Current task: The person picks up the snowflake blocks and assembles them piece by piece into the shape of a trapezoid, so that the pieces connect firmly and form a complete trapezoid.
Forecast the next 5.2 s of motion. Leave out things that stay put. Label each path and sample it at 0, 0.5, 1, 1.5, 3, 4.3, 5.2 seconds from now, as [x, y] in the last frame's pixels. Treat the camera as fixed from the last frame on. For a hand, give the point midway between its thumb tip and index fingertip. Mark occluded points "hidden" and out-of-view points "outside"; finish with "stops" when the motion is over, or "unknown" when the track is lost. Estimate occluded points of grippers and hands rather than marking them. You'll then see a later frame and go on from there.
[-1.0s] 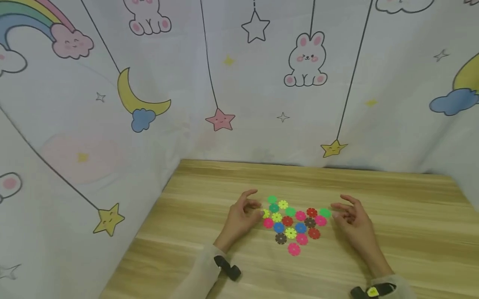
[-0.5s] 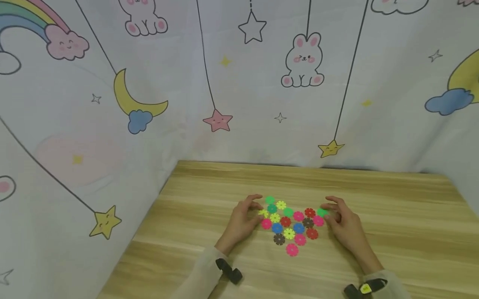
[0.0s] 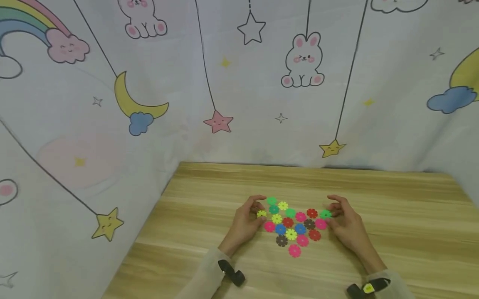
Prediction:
yellow snowflake block: [261, 215] [261, 210] [265, 210] [278, 211] [292, 216] [282, 206] [281, 205]
green snowflake block: [326, 214] [325, 212] [322, 211] [317, 209] [302, 216] [290, 211] [289, 210]
left hand: [261, 206] [260, 208] [262, 208] [273, 207] [287, 212] [280, 203] [278, 201]
right hand: [320, 207] [319, 210] [318, 209] [313, 208] [298, 215] [309, 206] [313, 219]

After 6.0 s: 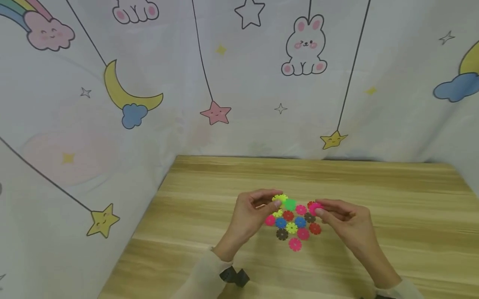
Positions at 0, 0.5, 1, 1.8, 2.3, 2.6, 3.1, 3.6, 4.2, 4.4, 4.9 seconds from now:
yellow snowflake block: [279, 200] [285, 206] [289, 209] [292, 216] [292, 213] [288, 210] [278, 220] [276, 227] stops
green snowflake block: [290, 204] [295, 208] [299, 212] [303, 219] [303, 217] [299, 212] [291, 217] [283, 222] stops
pink snowflake block: [316, 208] [312, 211] [313, 213] [314, 219] [315, 216] [311, 210] [301, 219] [292, 214] [290, 211] [290, 212] [291, 215]
left hand: [277, 198] [283, 203] [288, 205] [292, 215] [291, 211] [288, 207] [297, 212] [286, 203] [282, 198] [283, 198] [285, 200]
right hand: [311, 206] [307, 208] [305, 211] [306, 217] [307, 211] [307, 210] [300, 216] [311, 219] [309, 225] [308, 223] [307, 217]

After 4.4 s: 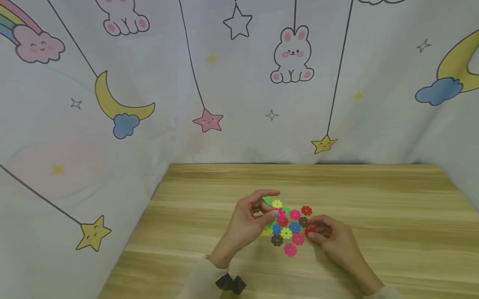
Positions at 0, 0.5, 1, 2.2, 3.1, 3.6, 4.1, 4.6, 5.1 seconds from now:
yellow snowflake block: [266, 232] [266, 234] [267, 236] [271, 247] [270, 249] hidden hidden hidden hidden
green snowflake block: [272, 224] [273, 226] [275, 228] [280, 240] hidden hidden hidden hidden hidden
pink snowflake block: [281, 216] [283, 220] [286, 222] [291, 236] hidden hidden [278, 225] stops
red snowflake block: [311, 230] [307, 225] [301, 219] [294, 228] [292, 225] [287, 223] stops
left hand: [275, 202] [278, 204] [280, 207] [287, 216] [289, 217] [286, 212] stops
right hand: [302, 226] [300, 221] [297, 215] [292, 226] [291, 225] [315, 201] [305, 201] [300, 205] [303, 204]

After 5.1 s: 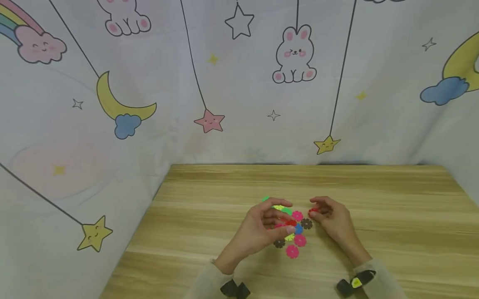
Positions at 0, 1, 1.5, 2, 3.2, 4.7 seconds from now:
yellow snowflake block: hidden [266, 241] [264, 240] hidden hidden [272, 258]
pink snowflake block: [281, 226] [281, 229] [279, 230] [282, 232] [278, 222] [280, 237]
red snowflake block: [314, 213] [309, 206] [302, 210] [297, 213] [298, 213] [291, 219]
left hand: [288, 216] [283, 208] [280, 209] [283, 211] stops
right hand: [305, 205] [303, 201] [296, 204] stops

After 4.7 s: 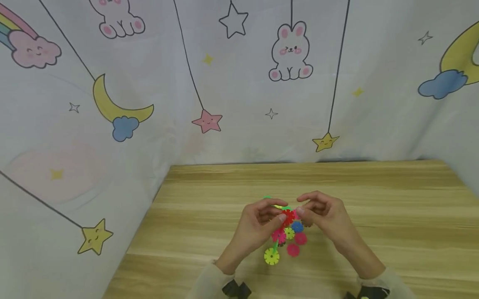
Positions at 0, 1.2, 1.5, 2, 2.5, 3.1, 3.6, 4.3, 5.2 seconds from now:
yellow snowflake block: [272, 257] [259, 251] [257, 250] [255, 248] [258, 250] [262, 253] [261, 251] [265, 262] [261, 257]
green snowflake block: [275, 246] [266, 242] [264, 241] [263, 240] [266, 241] [269, 243] [267, 241] [268, 251] [263, 247]
pink snowflake block: [279, 236] [273, 233] [272, 233] [271, 232] [273, 232] [276, 233] [274, 231] [272, 241] [266, 236]
red snowflake block: [284, 227] [280, 225] [279, 226] [277, 226] [278, 225] hidden hidden hidden [268, 226]
red snowflake block: [289, 218] [286, 218] [285, 219] [285, 219] [285, 218] [286, 218] [284, 217] [279, 220] [272, 217]
brown snowflake block: hidden [309, 220] [306, 215] [299, 213] [295, 215] [295, 215] [294, 213] [290, 218] [281, 212]
right hand: [293, 204] [301, 215] [300, 211] [294, 211] [291, 214] [290, 214] [290, 209] [286, 214] [291, 209]

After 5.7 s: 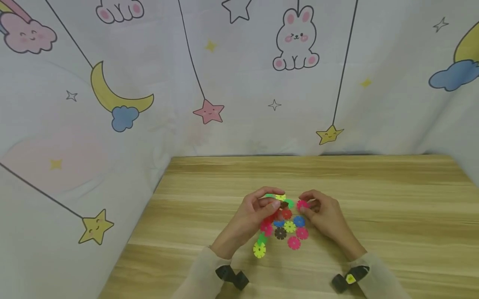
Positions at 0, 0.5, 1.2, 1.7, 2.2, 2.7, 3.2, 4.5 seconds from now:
yellow snowflake block: [259, 250] [262, 247] [258, 243] [259, 241] [259, 239] [260, 237] [271, 247] [266, 262]
green snowflake block: [262, 239] [263, 237] hidden hidden hidden hidden [271, 240] [266, 252]
pink snowflake block: [266, 228] [266, 225] [268, 228] hidden hidden hidden [272, 231] [265, 241]
brown snowflake block: [283, 204] [280, 202] [285, 208] [285, 209] [288, 213] [282, 202] [280, 206] hidden
pink snowflake block: [302, 205] [299, 198] [299, 205] [296, 208] [298, 213] [293, 202] [290, 206] [282, 208]
left hand: [278, 197] [276, 195] [281, 200] [284, 204] [287, 209] [280, 198] [281, 202] [278, 203]
right hand: [295, 202] [292, 195] [291, 200] [289, 205] [291, 210] [288, 202] [287, 207] [291, 217]

